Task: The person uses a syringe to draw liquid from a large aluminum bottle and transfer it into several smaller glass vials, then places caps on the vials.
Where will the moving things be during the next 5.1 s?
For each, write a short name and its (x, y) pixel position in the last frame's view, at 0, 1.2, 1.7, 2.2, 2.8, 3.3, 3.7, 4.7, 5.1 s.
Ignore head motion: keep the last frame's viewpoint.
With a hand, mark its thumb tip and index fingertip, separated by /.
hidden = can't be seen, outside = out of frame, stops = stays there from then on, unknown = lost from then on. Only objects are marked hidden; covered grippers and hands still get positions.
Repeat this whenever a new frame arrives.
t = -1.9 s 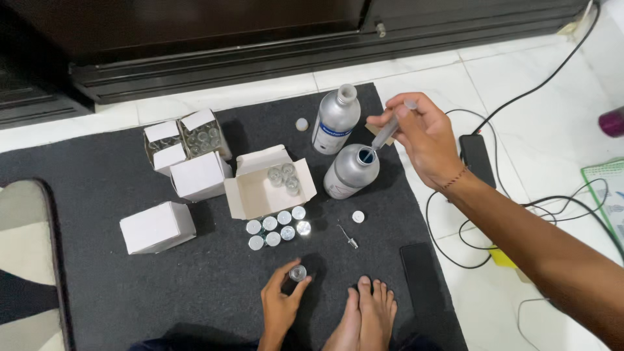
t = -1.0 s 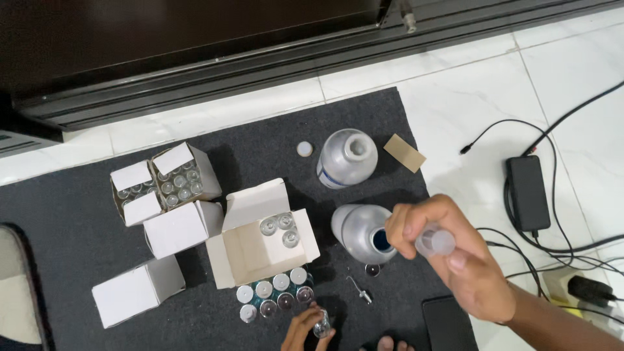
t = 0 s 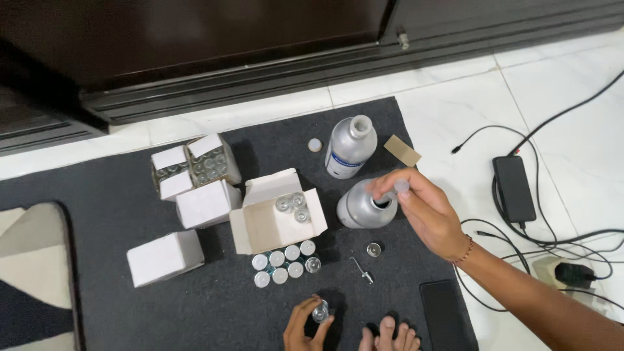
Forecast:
clear plastic syringe with long needle: (396, 190) (387, 188) (384, 189) (384, 187) (376, 189) (376, 196) (379, 195) (381, 195) (386, 191)
small clear glass vial: (320, 312) (296, 327) (310, 298) stops
left hand: (332, 315)/(323, 301) (310, 323)/(299, 310) (321, 298)/(311, 282) (386, 230)/(359, 198) (381, 201)/(376, 186) (385, 204)/(371, 200) (389, 206)/(375, 200) stops
right hand: (402, 191)/(382, 193) (385, 192)/(390, 183) (382, 191)/(382, 183) (383, 190)/(385, 174) (384, 195)/(375, 186) (385, 194)/(375, 189) (387, 197)/(377, 189) (389, 195)/(380, 189) (385, 202)/(385, 185)

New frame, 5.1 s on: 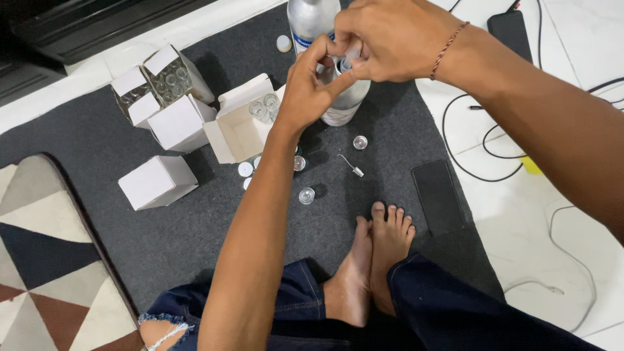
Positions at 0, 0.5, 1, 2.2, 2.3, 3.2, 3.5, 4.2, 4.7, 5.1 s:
clear plastic syringe with long needle: (351, 55) (350, 55) (348, 37) outside outside outside outside outside outside (346, 63)
small clear glass vial: (307, 195) (307, 195) (307, 195) (307, 195) (307, 195) (309, 184) (301, 179) (297, 174) (286, 190) (277, 197)
left hand: (358, 71)/(341, 65) (359, 72)/(347, 60) (351, 64)/(349, 49) (318, 211)/(290, 195) (322, 208)/(291, 192) (323, 188)/(297, 171) (315, 183)/(294, 172) (310, 178)/(290, 165) (301, 198)/(278, 176) (294, 205)/(269, 185)
right hand: (354, 71)/(351, 50) (364, 50)/(361, 42) (357, 19)/(352, 2) outside outside outside outside outside outside (389, 11)/outside

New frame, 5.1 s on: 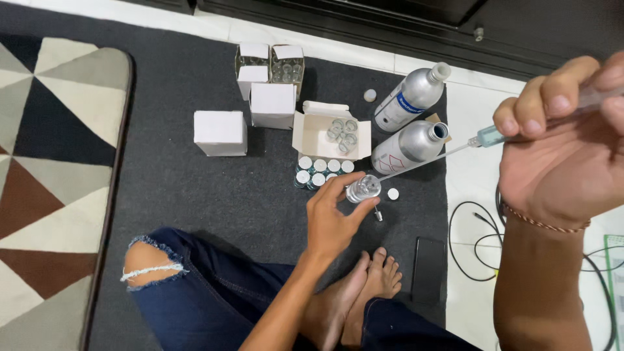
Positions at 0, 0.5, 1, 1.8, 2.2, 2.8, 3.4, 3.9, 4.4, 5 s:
clear plastic syringe with long needle: (551, 115) (512, 137) (510, 160) (498, 173) (484, 178) (487, 179) (491, 179) stops
small clear glass vial: (363, 188) (359, 190) (361, 201) stops
left hand: (376, 199)/(364, 176) (372, 200)/(361, 175) (372, 210)/(362, 186) stops
right hand: (608, 102)/(600, 91) (592, 102)/(573, 120) (606, 145)/(595, 168) (572, 162)/(580, 185) (553, 166)/(565, 189) (555, 168)/(569, 188) (564, 170)/(572, 189) (567, 174)/(576, 193) stops

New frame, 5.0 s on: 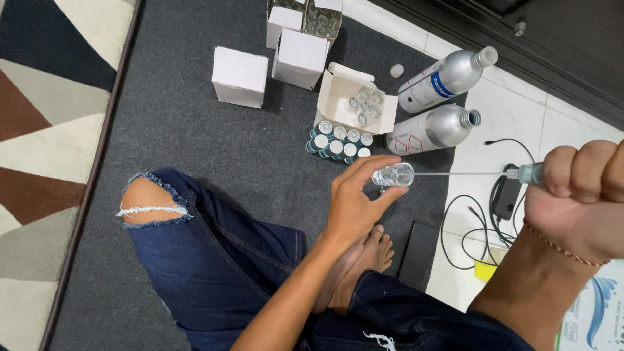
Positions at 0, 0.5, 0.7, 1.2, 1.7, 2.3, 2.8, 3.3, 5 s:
clear plastic syringe with long needle: (543, 174) (544, 174) (545, 174) (545, 175) (544, 175) (543, 176) (544, 176) (544, 176) (609, 147)
small clear glass vial: (395, 175) (394, 176) (395, 176) (396, 176) (396, 176) (399, 176) (399, 176) (401, 178) (377, 180)
left hand: (404, 186)/(400, 161) (404, 187)/(401, 161) (405, 187)/(400, 161) (406, 188)/(401, 162) (406, 188)/(402, 162) (408, 188)/(404, 162) (409, 189)/(405, 163) (411, 191)/(406, 163) (385, 190)/(381, 168)

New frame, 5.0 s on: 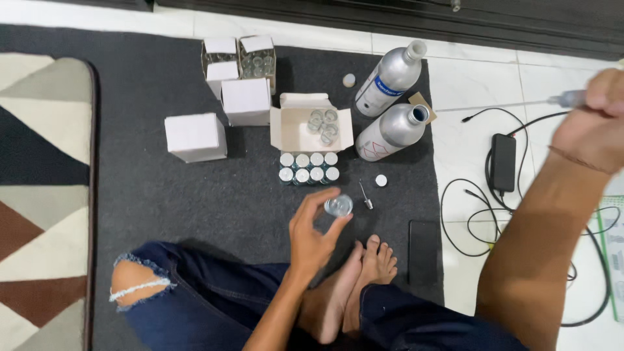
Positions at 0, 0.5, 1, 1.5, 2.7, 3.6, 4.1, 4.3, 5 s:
clear plastic syringe with long needle: (581, 98) (473, 78) (433, 99) (436, 101) (441, 96) (442, 95) (439, 91) (437, 94) (443, 93)
small clear glass vial: (337, 206) (302, 208) (301, 221) stops
left hand: (348, 213)/(338, 193) (310, 215)/(301, 198) (309, 228)/(302, 212) stops
right hand: outside/(618, 105) (503, 65)/(488, 65) (447, 85)/(445, 85) (455, 86)/(448, 80) (466, 81)/(447, 85) (478, 78)/(445, 87) (458, 73)/(447, 76) (455, 74)/(449, 68) (472, 73)/(451, 84)

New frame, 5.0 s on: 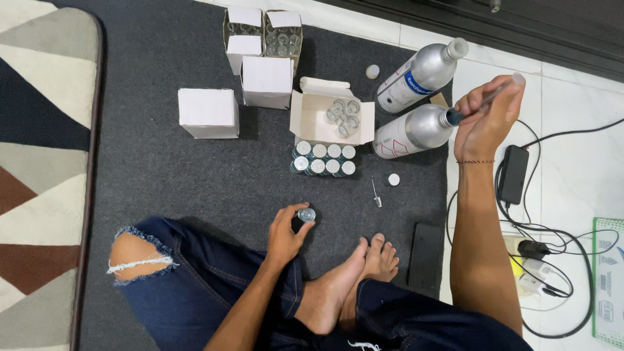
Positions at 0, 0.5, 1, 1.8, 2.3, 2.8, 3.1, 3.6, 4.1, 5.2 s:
clear plastic syringe with long needle: (483, 100) (486, 99) (491, 99) (543, 113) (568, 116) (591, 125) (600, 126) (611, 136) (600, 140) (527, 167)
small clear glass vial: (306, 214) (307, 215) (306, 215) (306, 213) (304, 214) (304, 214) (304, 213) (305, 213) (325, 210) (343, 210)
left hand: (313, 223)/(307, 207) (313, 223)/(308, 208) (314, 223)/(307, 207) (314, 222)/(307, 206) (312, 221)/(305, 207) (312, 221)/(306, 206) (312, 221)/(306, 205) (313, 221)/(307, 205) (336, 216)/(328, 198) (356, 217)/(345, 196)
right hand: (520, 84)/(492, 92) (524, 84)/(495, 91) (474, 100)/(509, 86) (529, 106)/(561, 107) (557, 117)/(588, 111) (584, 124)/(623, 113) (599, 126)/outside outside/(615, 127) outside/(623, 131) (556, 160)/(573, 140)

